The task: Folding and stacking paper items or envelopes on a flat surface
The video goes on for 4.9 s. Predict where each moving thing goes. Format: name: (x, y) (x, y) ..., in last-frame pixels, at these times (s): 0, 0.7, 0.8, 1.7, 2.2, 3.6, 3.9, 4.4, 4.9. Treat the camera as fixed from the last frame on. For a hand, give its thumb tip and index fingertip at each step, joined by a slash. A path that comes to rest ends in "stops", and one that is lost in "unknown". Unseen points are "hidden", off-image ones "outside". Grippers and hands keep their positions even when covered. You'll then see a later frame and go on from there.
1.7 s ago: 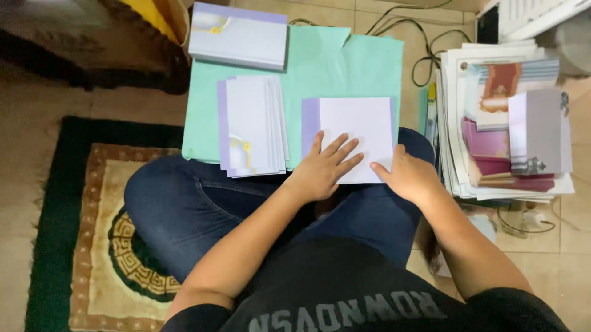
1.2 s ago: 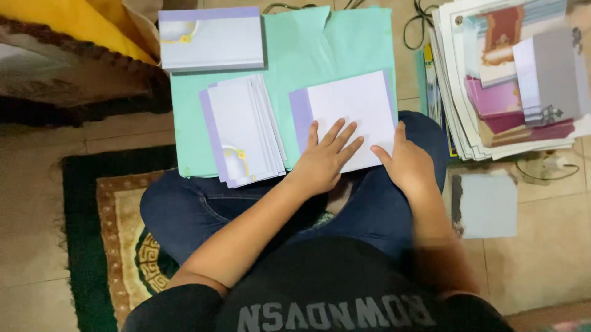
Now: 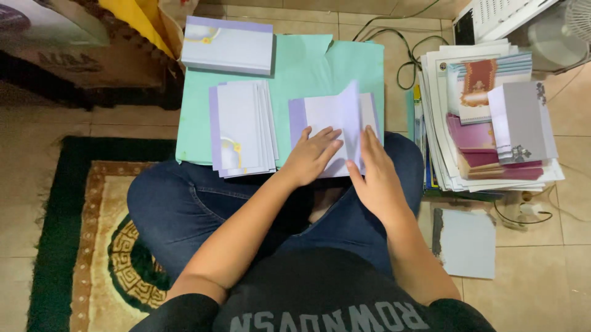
white card with purple edges: (340, 129) (329, 129) (330, 129) (314, 125) (316, 125) (317, 126) (318, 127) (303, 138) (239, 120)
left hand: (339, 144)/(344, 144) (325, 139)/(330, 136) (324, 141)/(316, 104) (325, 118)/(327, 93) (329, 115)/(325, 91) (331, 115)/(325, 92) (335, 122)/(337, 98) (298, 172)/(314, 149) (328, 179)/(321, 128)
right hand: (349, 162)/(361, 129) (383, 143)/(398, 110) (374, 122)/(385, 105) (343, 133)/(333, 107) (344, 140)/(336, 115) (341, 109)/(336, 85) (343, 129)/(340, 106) (343, 121)/(341, 100) (379, 132)/(382, 119)

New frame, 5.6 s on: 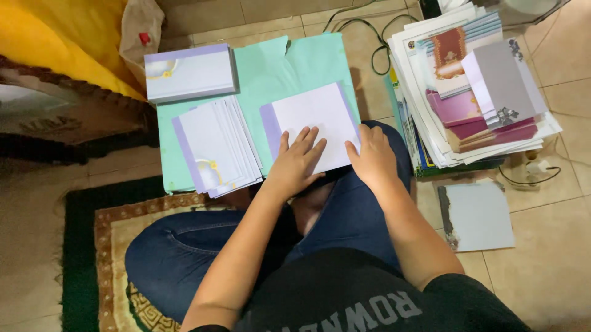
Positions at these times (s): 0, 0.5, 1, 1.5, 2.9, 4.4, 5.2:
white card with purple edges: (311, 131) (304, 124) (300, 131) (291, 132) stops
left hand: (324, 177)/(326, 140) (318, 143)/(320, 136) (303, 137)/(306, 145) (304, 138)/(304, 113) (303, 116)/(298, 93) (304, 125)/(297, 103) (300, 120)/(289, 99)
right hand: (347, 145)/(361, 130) (339, 147)/(327, 130) (330, 166)/(342, 126) (322, 145)/(306, 125) (320, 138)/(310, 115) (311, 113)/(300, 92) (322, 139)/(305, 117)

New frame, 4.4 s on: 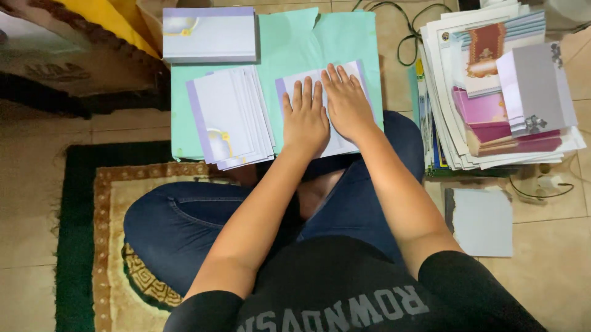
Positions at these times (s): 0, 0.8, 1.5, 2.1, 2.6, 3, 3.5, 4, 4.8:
white card with purple edges: (307, 113) (307, 117) (305, 116) (304, 116) (305, 114) (310, 127) (225, 120) stops
white card with purple edges: hidden hidden hidden hidden hidden (328, 108) (328, 108) (328, 108) (312, 118)
left hand: (323, 109)/(318, 85) (319, 103)/(310, 79) (319, 105)/(310, 80) (321, 106)/(311, 81) (325, 111)/(317, 86) (326, 163)/(339, 138) (272, 161)/(260, 129) (341, 162)/(344, 131) (314, 123)/(302, 90)
right hand: (330, 98)/(322, 74) (339, 126)/(325, 101) (334, 114)/(326, 89) (328, 96)/(321, 73) (334, 106)/(323, 83) (342, 90)/(333, 80) (364, 121)/(365, 103) (368, 125)/(379, 109) (334, 136)/(328, 125)

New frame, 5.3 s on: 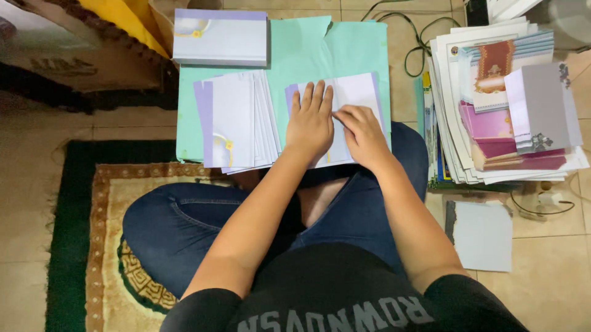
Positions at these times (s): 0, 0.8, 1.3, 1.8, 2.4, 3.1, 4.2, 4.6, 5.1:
left hand: (328, 113)/(330, 89) (334, 107)/(327, 84) (331, 109)/(328, 84) (333, 110)/(328, 84) (339, 117)/(335, 92) (335, 115)/(331, 88) (336, 109)/(328, 81) (335, 104)/(333, 77) (336, 117)/(331, 91)
right hand: (345, 126)/(333, 114) (351, 133)/(342, 108) (344, 107)/(337, 81) (346, 110)/(339, 82) (343, 119)/(342, 92) (345, 110)/(336, 84) (350, 135)/(337, 110) (347, 124)/(341, 99) (342, 109)/(334, 82)

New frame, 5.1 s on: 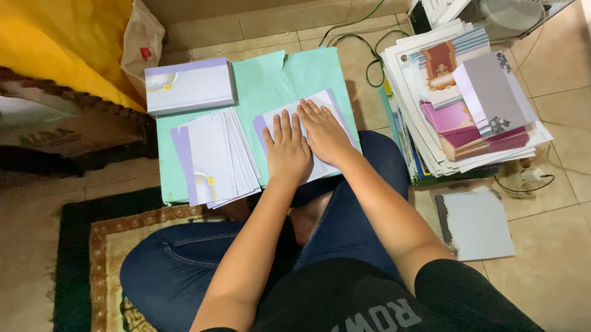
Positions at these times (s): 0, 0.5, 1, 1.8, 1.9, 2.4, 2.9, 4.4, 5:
white card with purple edges: (288, 144) (288, 143) (290, 144) (288, 145) (287, 145) (290, 146) (262, 157) (212, 162) (212, 162)
left hand: (303, 139)/(295, 116) (302, 139)/(293, 117) (304, 133)/(296, 112) (304, 146)/(294, 123) (303, 146)/(294, 123) (311, 151)/(308, 129) (264, 193)/(281, 167) (311, 149)/(312, 139) (308, 137)/(312, 138)
right hand: (310, 130)/(297, 108) (311, 130)/(296, 110) (319, 146)/(306, 125) (313, 136)/(293, 116) (309, 126)/(288, 107) (323, 148)/(308, 129) (319, 145)/(309, 134) (348, 151)/(344, 132) (326, 162)/(313, 148)

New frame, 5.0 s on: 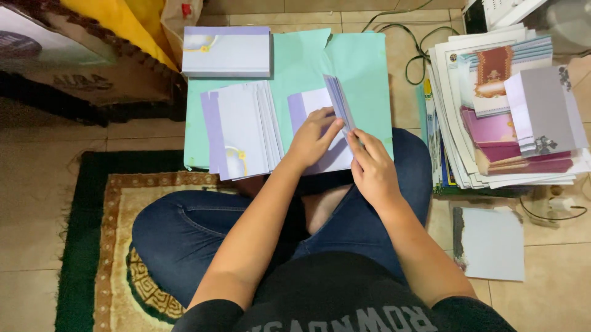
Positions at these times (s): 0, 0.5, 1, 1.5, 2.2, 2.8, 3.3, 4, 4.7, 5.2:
white card with purple edges: (331, 124) (323, 129) (319, 129) (322, 130) (322, 129) (321, 130) (320, 130) (318, 151) (243, 134) (243, 134)
left hand: (344, 122)/(345, 124) (321, 125)/(299, 87) (336, 126)/(333, 102) (333, 111)/(331, 87) (334, 109)/(329, 85) (330, 109)/(324, 84) (329, 109)/(325, 85) (325, 180)/(342, 163) (344, 167)/(336, 132) (350, 176)/(351, 136)
right hand: (358, 151)/(348, 134) (347, 155)/(347, 129) (351, 153)/(340, 130) (354, 153)/(345, 128) (354, 149)/(346, 126) (352, 142)/(336, 118) (340, 111)/(330, 87) (357, 118)/(350, 110) (355, 117)/(351, 111) (384, 143)/(394, 131)

